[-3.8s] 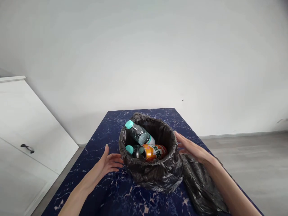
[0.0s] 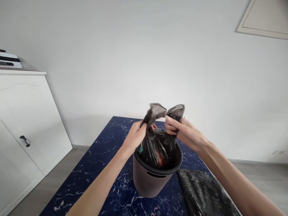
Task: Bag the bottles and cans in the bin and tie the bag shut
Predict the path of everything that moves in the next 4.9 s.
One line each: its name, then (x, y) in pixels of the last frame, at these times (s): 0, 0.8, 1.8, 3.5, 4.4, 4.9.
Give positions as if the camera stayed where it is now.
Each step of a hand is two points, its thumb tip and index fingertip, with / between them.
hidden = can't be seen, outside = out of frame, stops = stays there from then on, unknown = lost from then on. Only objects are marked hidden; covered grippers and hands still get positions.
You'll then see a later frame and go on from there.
black trash bag filled with bottles and cans: (158, 143) (161, 146) (158, 149) (164, 149) (159, 148) (156, 149)
left hand: (150, 123)/(152, 132) (160, 124)/(158, 134) (163, 132)/(162, 130) (168, 140)/(158, 130) (156, 123)/(153, 125) (161, 127)/(154, 132)

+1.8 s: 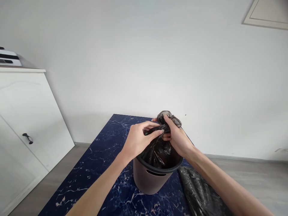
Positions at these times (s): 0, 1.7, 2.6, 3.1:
left hand: (163, 130)/(162, 127) (167, 138)/(158, 127) (156, 121)/(152, 122) (160, 124)/(154, 130)

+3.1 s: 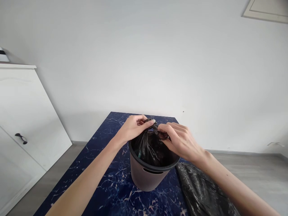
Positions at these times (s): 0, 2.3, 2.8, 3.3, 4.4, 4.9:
black trash bag filled with bottles and cans: (152, 146) hidden (185, 142) (188, 144) stops
empty black trash bag: (202, 191) (202, 191) (202, 191) (202, 191) (187, 191) (191, 198)
mauve plastic bin with dark rim: (152, 162) (135, 148) (135, 144) (135, 142) (139, 144) (139, 144)
left hand: (157, 122)/(150, 128) (140, 154)/(132, 153) (139, 150)/(132, 151) (138, 151)/(133, 150) unknown

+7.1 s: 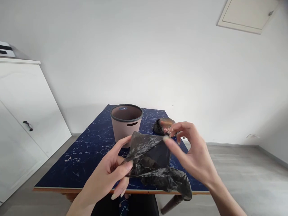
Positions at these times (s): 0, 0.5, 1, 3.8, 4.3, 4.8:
empty black trash bag: (154, 163) (159, 157) (159, 146) hidden hidden (159, 160)
mauve plastic bin with dark rim: (126, 122) (126, 122) (126, 122) (141, 138) (158, 165) (139, 150)
left hand: (133, 158)/(131, 137) (121, 163)/(125, 137) (107, 142)/(86, 110) (134, 132)/(139, 115) (144, 148)/(151, 125) (128, 142)/(132, 120)
right hand: (166, 140)/(170, 133) (181, 135)/(169, 120) (187, 130)/(174, 117) unknown

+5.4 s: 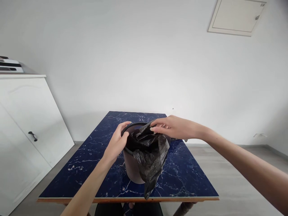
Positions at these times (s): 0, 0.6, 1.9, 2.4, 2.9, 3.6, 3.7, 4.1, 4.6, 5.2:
empty black trash bag: (148, 153) (142, 147) (138, 154) (138, 151) (141, 155) (144, 155) (144, 155) (144, 154) (153, 152) (188, 149)
mauve plastic bin with dark rim: (139, 154) (138, 155) (138, 155) (138, 155) (138, 155) (144, 155) (144, 156) (144, 154) (153, 152) (188, 149)
left hand: (129, 131)/(132, 122) (132, 118)/(132, 110) (114, 135)/(119, 147) (127, 117)/(122, 126) (131, 127)/(130, 127) (136, 164)/(124, 134) (136, 167)/(125, 136) (125, 166)/(117, 137) (137, 172)/(122, 146) (132, 169)/(129, 157)
right hand: (151, 129)/(149, 129) (137, 163)/(128, 147) (154, 122)/(155, 124) (154, 117)/(159, 121) (154, 137)/(161, 136) (156, 162)/(162, 127) (155, 166)/(160, 130) (168, 145)/(163, 129) (160, 156)/(159, 154) (198, 152)/(196, 148)

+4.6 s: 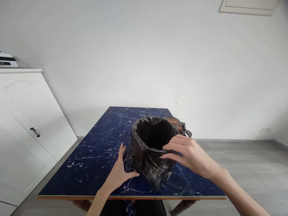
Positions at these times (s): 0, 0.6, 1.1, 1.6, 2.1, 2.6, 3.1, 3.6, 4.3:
empty black trash bag: (154, 151) (193, 146) (199, 144) stops
mauve plastic bin with dark rim: (154, 151) (193, 146) (199, 145) stops
left hand: (138, 170)/(121, 143) (132, 167)/(129, 154) (133, 168)/(133, 158) (132, 172)/(133, 160) (131, 175)/(135, 164) (131, 175)/(135, 165) (132, 171)/(135, 162) (132, 154)/(131, 142) (139, 134)/(138, 128)
right hand: (163, 156)/(162, 153) (206, 151)/(202, 146) (178, 166)/(176, 153) (140, 157)/(141, 145) (136, 151)/(138, 143) (136, 150)/(138, 142) (136, 148)/(137, 141) (134, 146)/(134, 139) (134, 139)/(134, 130)

